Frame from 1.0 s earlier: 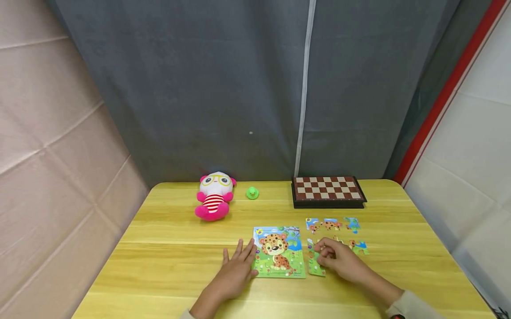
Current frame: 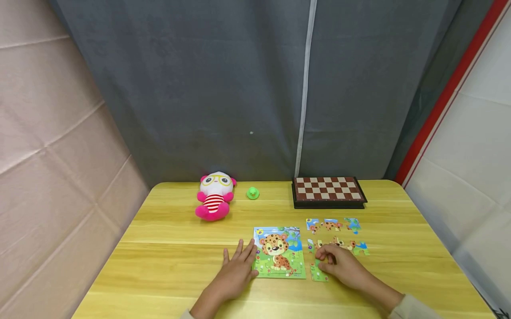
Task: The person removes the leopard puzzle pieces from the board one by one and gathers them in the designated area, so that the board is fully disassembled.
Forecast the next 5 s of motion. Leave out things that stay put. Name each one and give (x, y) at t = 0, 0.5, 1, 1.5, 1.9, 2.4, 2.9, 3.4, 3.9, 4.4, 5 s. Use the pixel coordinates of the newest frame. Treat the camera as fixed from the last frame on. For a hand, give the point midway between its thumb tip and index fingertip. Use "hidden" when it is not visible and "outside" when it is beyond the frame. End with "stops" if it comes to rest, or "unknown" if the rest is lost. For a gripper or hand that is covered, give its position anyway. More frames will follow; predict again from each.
right hand: (317, 265) (317, 265) (316, 261) (306, 259) (294, 257) (279, 262) (277, 267) (277, 269) (277, 270) (276, 268) (276, 263)

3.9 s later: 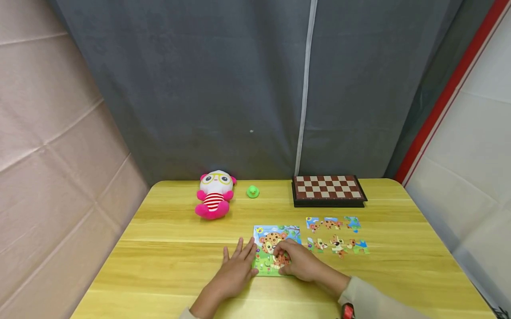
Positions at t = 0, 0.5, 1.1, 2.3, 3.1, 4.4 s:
leopard paws puzzle piece: (276, 264) (277, 264) (278, 263) (289, 262) (315, 263) (344, 272)
right hand: (277, 268) (276, 266) (276, 261) (287, 259) (313, 259) (343, 270)

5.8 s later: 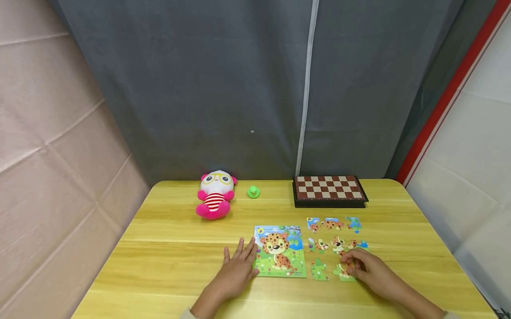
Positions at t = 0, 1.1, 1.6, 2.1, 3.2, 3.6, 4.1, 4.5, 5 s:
right hand: (344, 269) (329, 260) (313, 257) (294, 259) (289, 269) (289, 269) (290, 261) (292, 261) (295, 258)

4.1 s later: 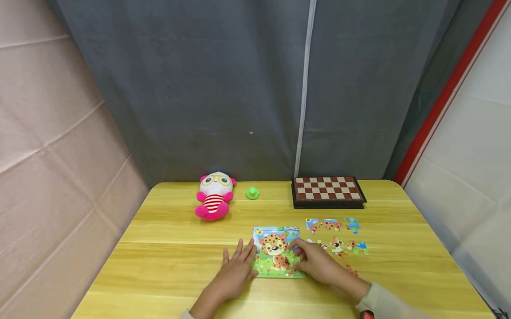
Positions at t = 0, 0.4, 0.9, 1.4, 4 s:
green leopard tail puzzle piece: (294, 265) (294, 265) (295, 263) (313, 262) (369, 273)
right hand: (290, 262) (291, 262) (295, 259) (311, 257) (367, 267)

